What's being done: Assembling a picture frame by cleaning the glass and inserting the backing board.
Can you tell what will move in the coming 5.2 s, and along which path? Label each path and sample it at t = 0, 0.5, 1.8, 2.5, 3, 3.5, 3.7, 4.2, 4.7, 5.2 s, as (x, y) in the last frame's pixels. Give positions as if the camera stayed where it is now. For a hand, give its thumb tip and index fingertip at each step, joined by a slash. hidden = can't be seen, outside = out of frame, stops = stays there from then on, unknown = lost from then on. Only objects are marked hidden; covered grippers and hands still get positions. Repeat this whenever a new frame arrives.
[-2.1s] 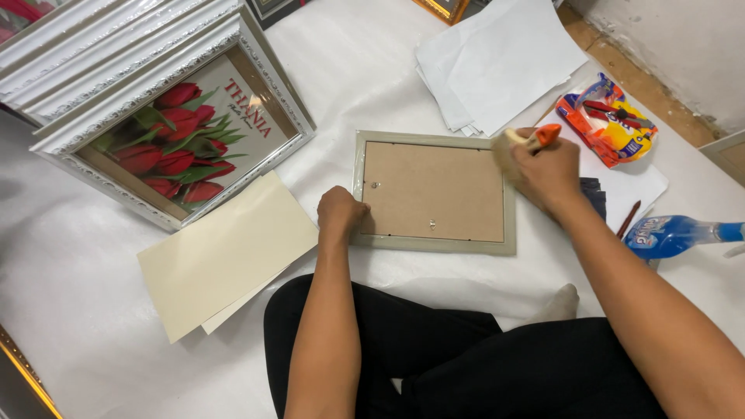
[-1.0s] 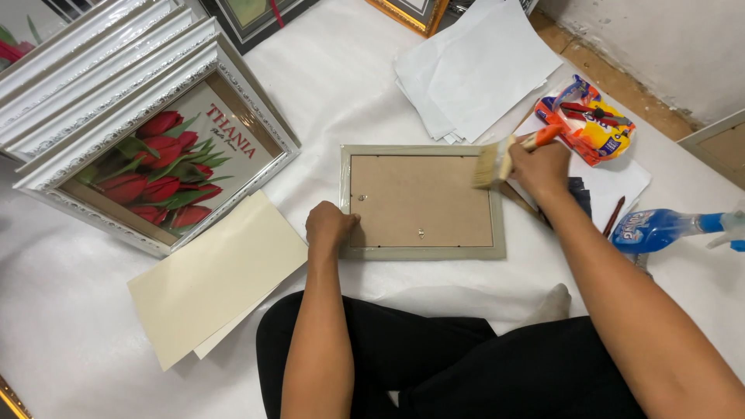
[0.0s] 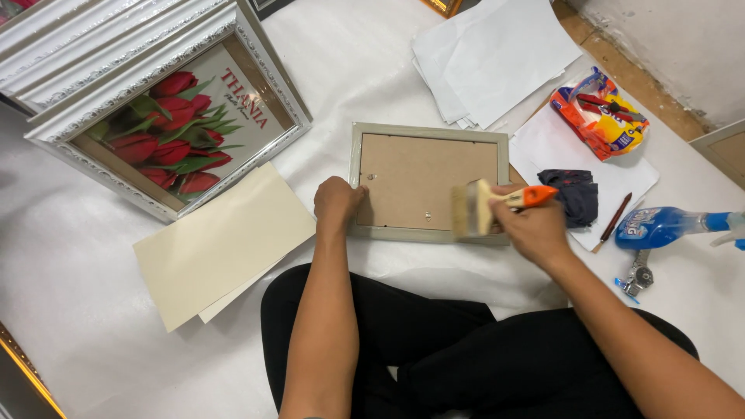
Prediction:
paintbrush with orange-tipped handle: (494, 204) (386, 155) (408, 207) (519, 139) (402, 130) (460, 179) (401, 190) (448, 138) (522, 188) (576, 236)
left hand: (362, 190)/(345, 195) (359, 194)/(345, 196) (362, 191)/(346, 195) (362, 192)/(349, 196) (360, 193)/(348, 197) (360, 185)/(349, 193) (358, 185)/(349, 194) (365, 191)/(347, 196) (368, 191)/(346, 194) (379, 196)/(352, 202)
right hand: (491, 207)/(490, 191) (393, 158)/(389, 152) (408, 209)/(407, 194) (524, 137)/(525, 134) (404, 135)/(402, 124) (468, 177)/(463, 169) (403, 186)/(401, 182) (449, 142)/(446, 134) (507, 182)/(510, 184) (540, 211)/(553, 201)

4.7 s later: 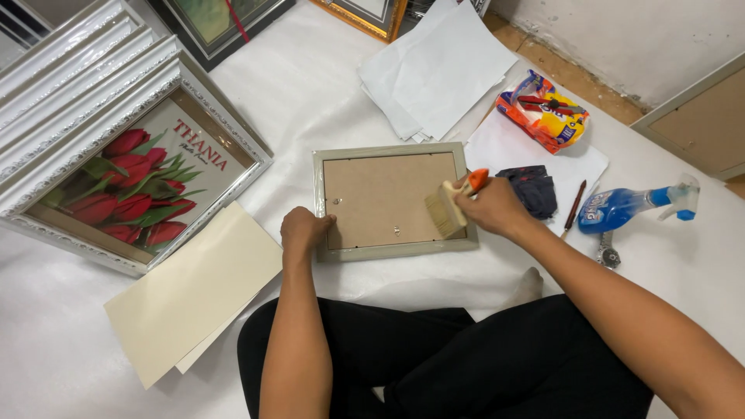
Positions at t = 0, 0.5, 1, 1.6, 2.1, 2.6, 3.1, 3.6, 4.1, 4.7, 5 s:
paintbrush with orange-tipped handle: (454, 201) (525, 236) (511, 234) stops
dark cleaning cloth: (531, 190) (531, 190) (519, 191) (420, 237) (450, 216) (339, 169) (372, 161) (461, 162) (487, 244) (345, 278) (329, 260)
left hand: (332, 220)/(312, 226) (343, 224)/(319, 234) (339, 222)/(322, 238) (336, 239)/(317, 239) (335, 237)/(319, 235) (336, 237)/(323, 237) (334, 237)/(321, 236) (336, 235)/(322, 235) (334, 232)/(320, 233) (319, 213)/(311, 223) (315, 212)/(311, 218)
right hand: (456, 195)/(461, 196) (498, 217)/(510, 206) (515, 195)/(530, 177) (430, 237)/(421, 225) (447, 225)/(450, 209) (343, 187)/(338, 169) (375, 175)/(387, 163) (465, 170)/(459, 162) (489, 247)/(493, 230) (353, 295)/(348, 278) (333, 270)/(336, 253)

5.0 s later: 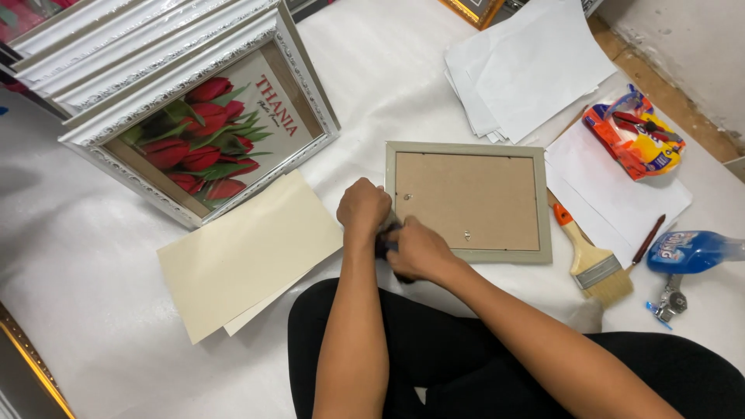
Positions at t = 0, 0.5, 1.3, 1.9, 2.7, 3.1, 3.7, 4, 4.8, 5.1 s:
dark cleaning cloth: (389, 243) (399, 172) (547, 260) (523, 322) (530, 286) (448, 227) (495, 145) (484, 147) (533, 171) (542, 190)
left hand: (379, 191)/(371, 196) (379, 188)/(374, 194) (426, 186)/(404, 183) (492, 265)/(474, 238) (568, 323)/(533, 250) (445, 243)/(448, 214) (487, 164)/(504, 141) (489, 171)/(493, 154) (526, 179)/(545, 163) (528, 190)/(550, 182)
right hand: (390, 254)/(393, 237) (405, 191)/(402, 171) (560, 272)/(569, 230) (551, 334)/(537, 295) (539, 284)/(541, 260) (506, 270)/(498, 251) (454, 279)/(457, 266) (459, 288)/(445, 262) (460, 278)/(447, 253) (445, 282)/(446, 254)

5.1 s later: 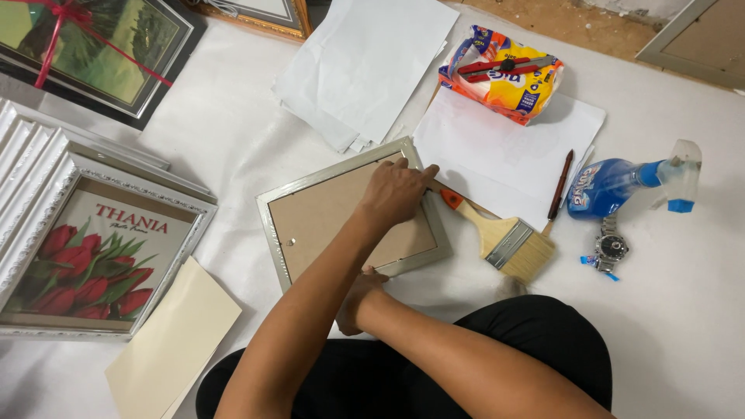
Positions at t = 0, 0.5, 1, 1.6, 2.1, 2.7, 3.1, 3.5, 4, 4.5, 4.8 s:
dark cleaning cloth: (415, 187) (434, 223) (381, 252) (327, 282) (277, 274) (266, 223) (293, 174) (401, 137) (280, 177) (423, 136) (478, 135)
left hand: (407, 188)/(430, 169) (428, 234)/(443, 209) (427, 258)/(427, 257) (347, 293)/(346, 282) (270, 289)/(266, 270) (256, 223)/(256, 206) (313, 180)/(315, 171) (397, 150)/(403, 142) (265, 169)/(247, 150) (272, 221)/(257, 217) (275, 243)/(262, 243)
right hand: (345, 323)/(353, 284) (330, 381)/(351, 362) (324, 235)/(315, 249) (354, 228)/(359, 214) (352, 253)/(358, 237) (351, 258)/(353, 238) (351, 268)/(359, 249) (354, 267)/(361, 243) (330, 229)/(340, 191) (415, 152)/(433, 126) (441, 172)/(439, 166)

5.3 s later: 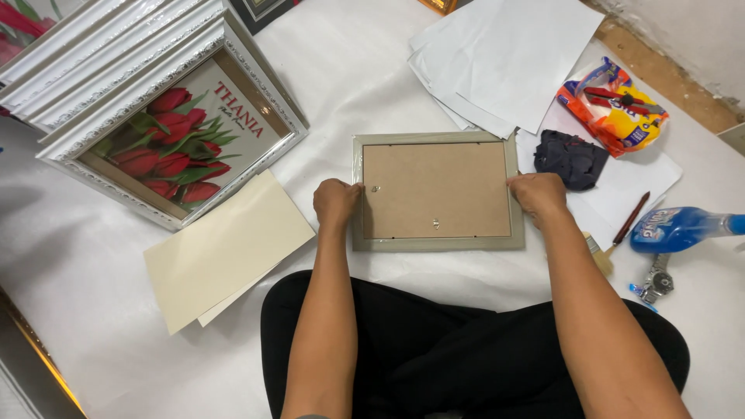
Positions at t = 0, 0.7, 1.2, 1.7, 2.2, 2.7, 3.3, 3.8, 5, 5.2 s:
small white picture frame with brown backing: (436, 191) (439, 191) (432, 189) (429, 195) (429, 195) (431, 194) (449, 193) (546, 141) (531, 148) (447, 165)
left hand: (358, 188)/(352, 194) (364, 186)/(352, 196) (371, 191)/(364, 192) (370, 190)/(365, 194) (372, 188)/(352, 183) (367, 185)/(348, 189) (367, 179)/(352, 200) (421, 167)/(420, 182) (441, 152)/(447, 129) (391, 169)/(384, 150)
right hand: (513, 188)/(510, 180) (508, 182)/(508, 176) (482, 188)/(489, 162) (474, 188)/(475, 146) (399, 190)/(397, 142) (495, 208)/(514, 189) (502, 204)/(526, 199) (602, 189)/(609, 108) (539, 193)/(516, 158) (531, 154)/(514, 157)

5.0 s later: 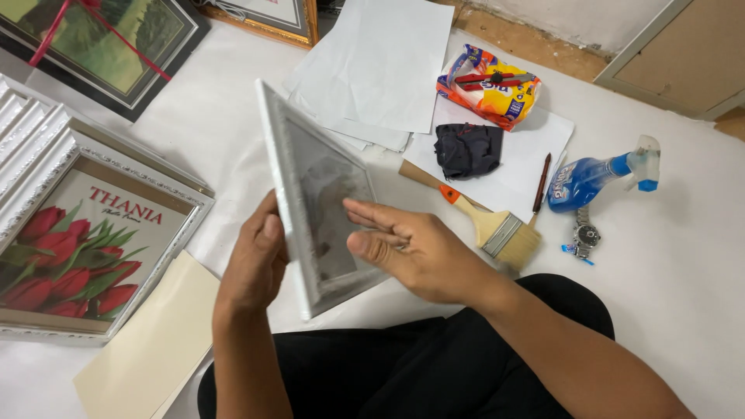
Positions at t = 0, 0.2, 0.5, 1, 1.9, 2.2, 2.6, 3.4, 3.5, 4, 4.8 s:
small white picture frame with brown backing: (326, 204) (292, 224) (283, 230) (258, 236) (261, 231) (259, 232) (259, 234) (245, 239) (253, 238) (262, 240) (282, 231)
dark cleaning cloth: (468, 150) (468, 150) (468, 150) (461, 150) (268, 288) (300, 279) (383, 255) (289, 304) (281, 306) (300, 267) (263, 242)
left hand: (272, 218)/(299, 180) (250, 240)/(250, 216) (228, 245)/(226, 230) (223, 251)/(223, 232) (229, 242)/(246, 229) (239, 240)/(242, 231) (238, 243)/(240, 226) (227, 241)/(223, 243) (230, 241)/(225, 243) (219, 233)/(243, 228) (200, 220)/(239, 209)
right hand: (357, 241)/(348, 201) (377, 184)/(376, 185) (434, 157)/(441, 147) (434, 174)/(453, 133) (239, 345)/(246, 293) (289, 326)/(277, 285) (351, 278)/(377, 266) (276, 335)/(279, 314) (268, 328)/(269, 309) (295, 280)/(292, 255) (225, 280)/(226, 248)

